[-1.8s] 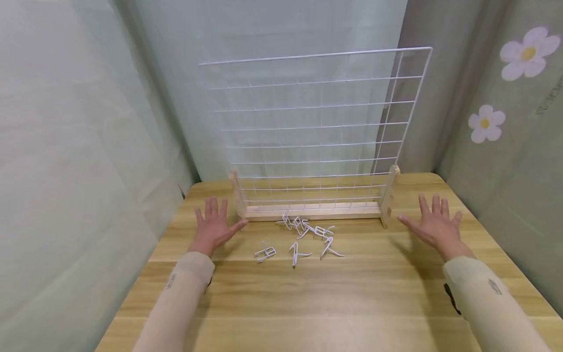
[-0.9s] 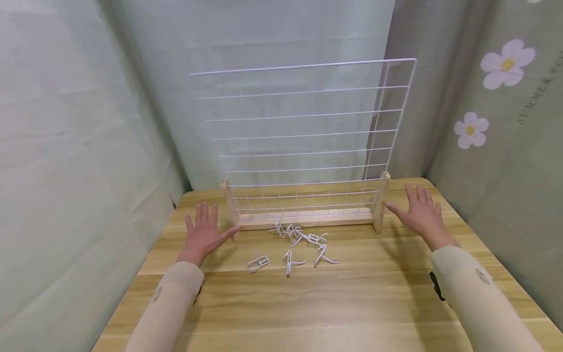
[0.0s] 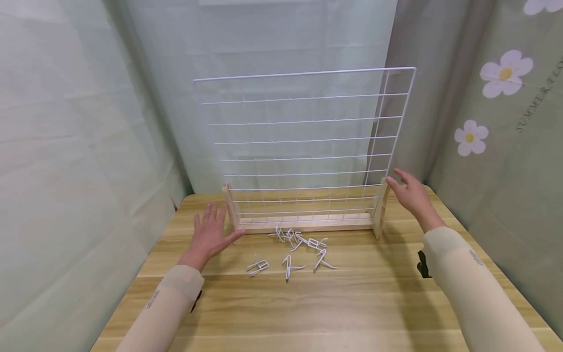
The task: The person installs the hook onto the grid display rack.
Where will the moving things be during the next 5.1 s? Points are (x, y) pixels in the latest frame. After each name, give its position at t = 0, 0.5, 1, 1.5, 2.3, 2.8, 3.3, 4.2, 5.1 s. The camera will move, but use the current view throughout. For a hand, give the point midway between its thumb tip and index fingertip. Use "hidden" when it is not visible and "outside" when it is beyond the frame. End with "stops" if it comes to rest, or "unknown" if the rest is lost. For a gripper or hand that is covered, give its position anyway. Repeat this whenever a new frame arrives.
white wire hook: (259, 267) (259, 267) (259, 267) (259, 267) (259, 267) (259, 267) (259, 264) (263, 255) (263, 253)
left hand: (224, 219) (234, 224) (241, 235) (245, 247) (249, 259) (248, 266) (246, 261) (244, 249) (252, 253)

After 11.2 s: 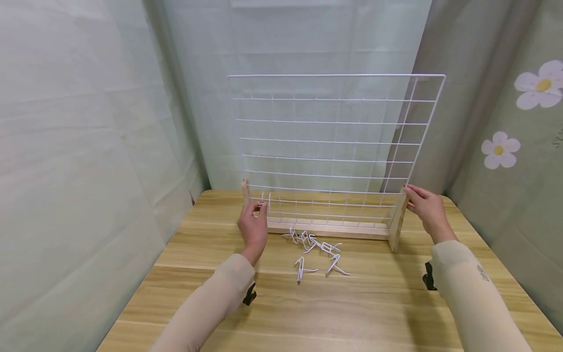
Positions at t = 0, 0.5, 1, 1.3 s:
white wire hook: (265, 201) (263, 191) (263, 181) (263, 173)
left hand: (255, 204) (254, 193) (254, 183) (254, 175)

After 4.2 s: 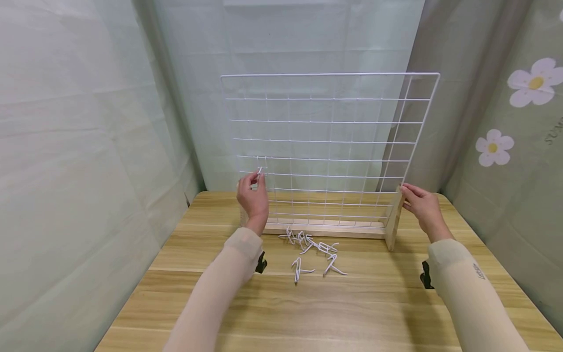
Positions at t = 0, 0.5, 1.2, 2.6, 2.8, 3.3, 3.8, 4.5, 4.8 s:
left hand: (250, 174) (250, 180) (257, 194) (269, 227) (271, 230) (275, 234) (276, 236) stops

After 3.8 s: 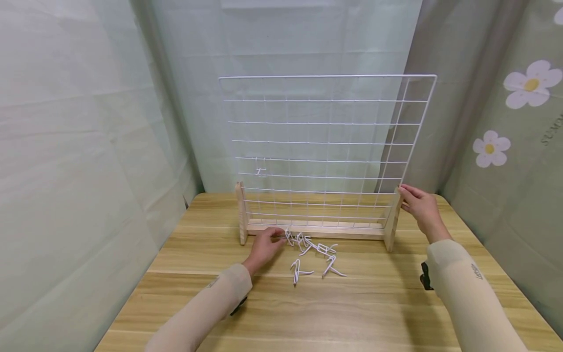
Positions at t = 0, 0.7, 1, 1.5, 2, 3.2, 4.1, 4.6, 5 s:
white wire hook: (288, 237) (288, 237) (288, 237) (285, 241) (285, 241) (278, 243) stops
left hand: (275, 237) (277, 240) (276, 241) (274, 244) (275, 246) (267, 248) stops

